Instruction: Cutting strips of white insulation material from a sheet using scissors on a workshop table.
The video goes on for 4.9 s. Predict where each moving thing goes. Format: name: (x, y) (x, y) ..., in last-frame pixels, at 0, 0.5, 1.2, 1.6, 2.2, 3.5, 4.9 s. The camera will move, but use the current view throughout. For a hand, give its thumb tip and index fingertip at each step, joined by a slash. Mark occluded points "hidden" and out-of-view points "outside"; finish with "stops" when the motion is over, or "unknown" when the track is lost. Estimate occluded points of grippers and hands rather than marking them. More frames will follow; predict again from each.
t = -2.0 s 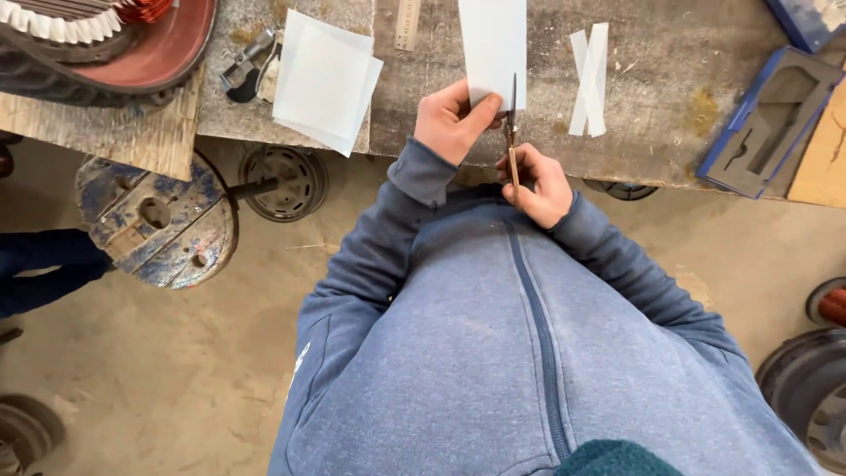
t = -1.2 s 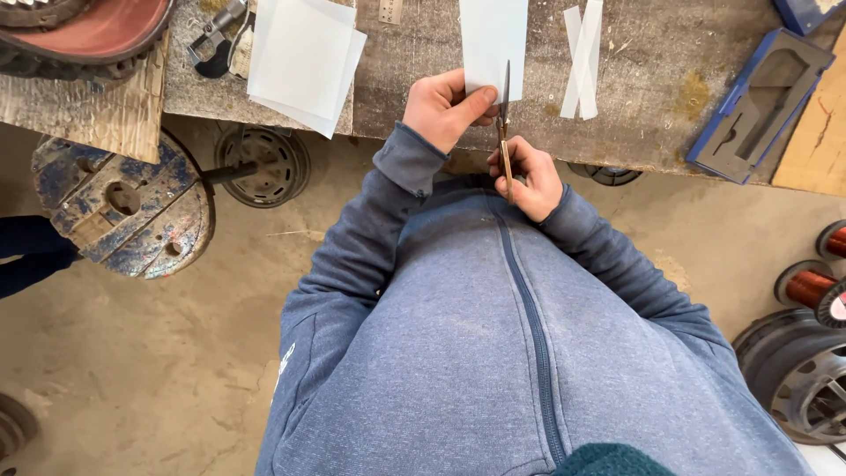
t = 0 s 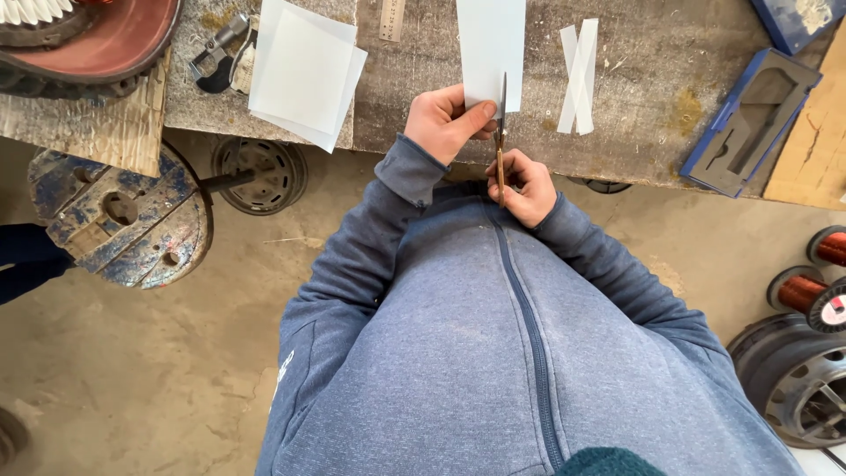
scissors with brass handles: (500, 132) (499, 132) (503, 139) (496, 140) (506, 165) (528, 144) (501, 139)
long white insulation sheet: (490, 53) (490, 55) (495, 56) (479, 70) (494, 91) (520, 123) (486, 64)
left hand: (488, 106)/(495, 102) (486, 108)/(493, 106) (491, 122)/(496, 121) (470, 86)/(474, 83) (487, 93)/(486, 98) (514, 126)/(520, 127) (478, 89)/(479, 95)
right hand: (493, 186)/(492, 172) (493, 183)/(492, 176) (496, 181)/(495, 173) (493, 187)/(491, 180) (496, 185)/(495, 180) (512, 175)/(510, 170) (491, 191)/(492, 172)

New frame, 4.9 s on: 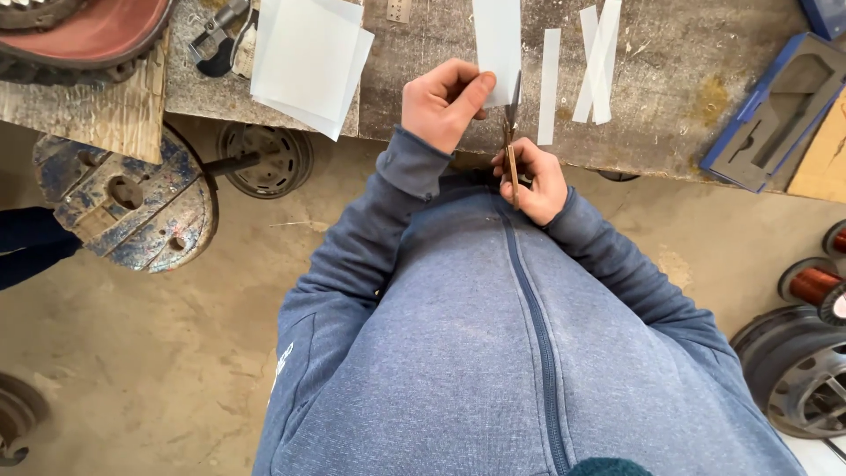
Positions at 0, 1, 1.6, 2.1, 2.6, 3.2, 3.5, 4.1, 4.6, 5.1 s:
long white insulation sheet: (497, 50) (504, 50) (504, 49) (504, 47) (506, 46) (504, 37) (504, 36) (509, 46) (501, 55) (506, 77)
left hand: (488, 77)/(488, 83) (493, 79)/(493, 85) (492, 79)/(494, 81) (491, 78)/(493, 83) (492, 78)/(493, 82) (491, 79)/(492, 83) (491, 79)/(492, 83) (497, 101)/(494, 108) (491, 93)/(491, 87) (497, 80)/(493, 83)

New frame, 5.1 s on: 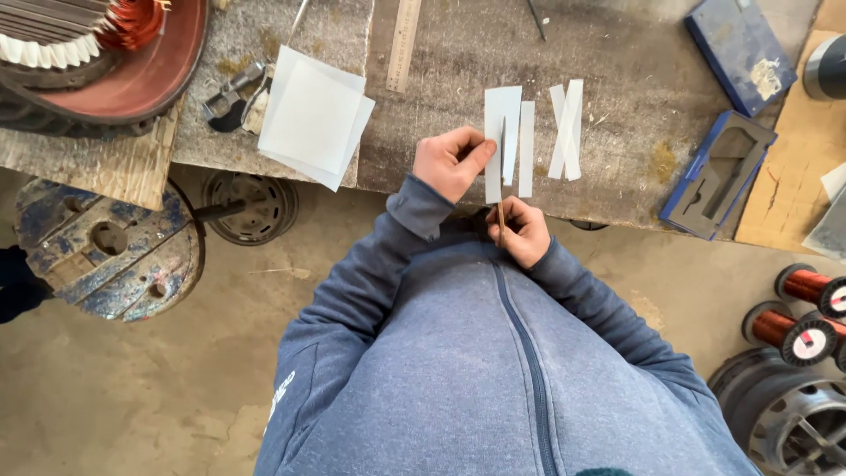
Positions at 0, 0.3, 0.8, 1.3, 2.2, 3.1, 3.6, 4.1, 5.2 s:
scissors with brass handles: (501, 192) (503, 189) (509, 203) (514, 175) (622, 140) (617, 182) stops
long white insulation sheet: (498, 140) (499, 139) (503, 156) (503, 162) (467, 140) hidden hidden hidden hidden
small bundle of white strips: (566, 130) (566, 130) (566, 130) (566, 130) (566, 130) (494, 222) (482, 270) (451, 299) (462, 277)
left hand: (491, 143)/(487, 144) (493, 144)/(491, 146) (500, 159)/(494, 164) (501, 163)/(501, 168) (465, 147)/(455, 141) (474, 148)/(507, 122) (474, 184)/(479, 167) (472, 228)/(482, 212) (478, 195)/(496, 180)
right hand: (493, 227)/(492, 222) (492, 223)/(491, 220) (496, 219)/(498, 218) (501, 216)/(501, 216) (586, 174)/(603, 169) (475, 212)/(503, 163) (501, 211)/(500, 185) (519, 229)/(505, 218) (515, 193)/(506, 178)

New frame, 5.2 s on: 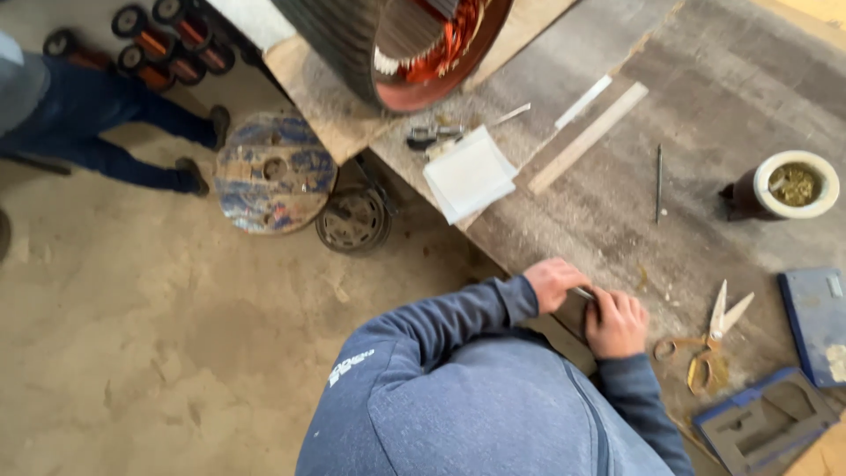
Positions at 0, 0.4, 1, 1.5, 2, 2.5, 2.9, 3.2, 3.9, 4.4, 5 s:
small bundle of white strips: (582, 292) (559, 346) outside outside outside outside outside outside (317, 316) (550, 253) (529, 237)
left hand: (566, 292)/(587, 289) (547, 313)/(562, 303) (455, 433)/(455, 419) outside (290, 466)/(292, 454) (247, 468)/(251, 459) outside (202, 455)/(195, 457) (299, 312)/(301, 305) (408, 257)/(416, 250) (399, 232)/(419, 205)
right hand: (595, 308)/(596, 292) (575, 319)/(566, 305) (470, 440)/(453, 429) outside (274, 467)/(261, 464) (255, 461)/(247, 459) (217, 462)/(222, 452) (215, 444)/(218, 437) (385, 326)/(375, 307) (525, 287)/(541, 273) (503, 286)/(519, 282)

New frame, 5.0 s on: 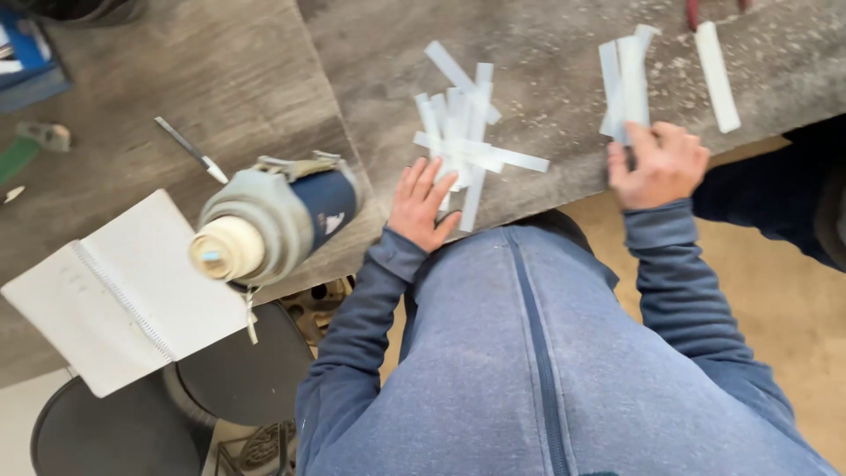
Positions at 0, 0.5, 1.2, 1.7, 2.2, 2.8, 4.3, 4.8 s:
small bundle of white strips: (627, 87) (610, 78) (606, 102) stops
loose pile of white strips: (463, 135) (444, 136) (450, 131) (466, 130) (460, 124) (455, 130) (456, 121) (405, 138)
white insulation strip: hidden hidden hidden hidden hidden hidden (503, 143) (491, 206)
white insulation strip: hidden hidden hidden hidden hidden hidden (524, 113) (471, 126)
left hand: (456, 210)/(448, 169) (465, 206)/(462, 169) (455, 194)/(447, 161) (456, 193)/(453, 161) (462, 194)/(455, 162) (478, 198)/(467, 159) (461, 173)/(461, 143) (467, 172)/(472, 140)
right hand: (608, 149)/(623, 128) (591, 118)/(617, 87) (488, 187)/(477, 165) (499, 166)/(490, 150) (486, 176)/(475, 156) (494, 140)/(495, 110) (505, 178)/(504, 159) (511, 224)/(502, 216)

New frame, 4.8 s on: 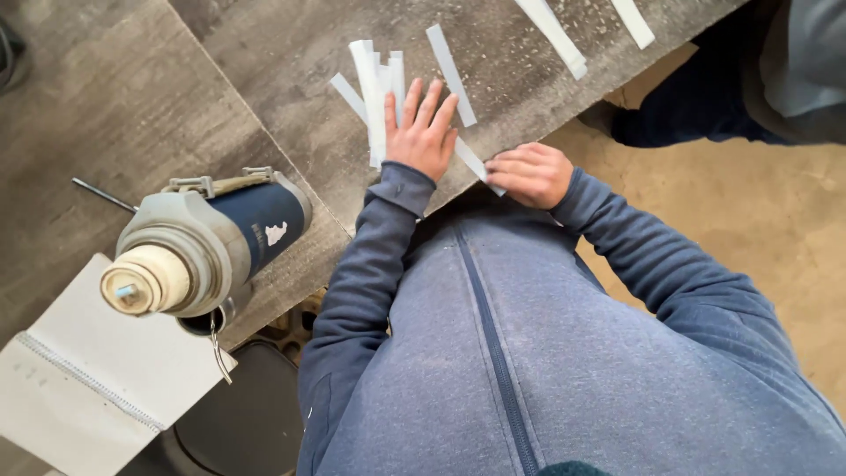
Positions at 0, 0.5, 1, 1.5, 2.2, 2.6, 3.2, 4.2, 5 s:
loose pile of white strips: (378, 100) (400, 88) (428, 83) (419, 88) (275, 258) (275, 258) (275, 258) hidden hidden
white insulation strip: (476, 164) (547, 43) (544, 66) (544, 66) (544, 66) (544, 66) (544, 66) hidden hidden
left hand: (452, 132)/(453, 96) (444, 151)/(433, 111) (435, 161)/(431, 124) (428, 176)/(432, 141) (416, 396)/(419, 397) (412, 454)/(397, 456) (293, 449)/(295, 447) (389, 406)/(396, 408) (361, 208)/(343, 200)
right hand: (504, 183)/(492, 175) (571, 97)/(567, 78) (455, 173)/(456, 132) (470, 176)/(471, 141) (465, 377)/(468, 364) (432, 441)/(435, 427) outside (557, 382)/(559, 371) (611, 342)/(610, 336)

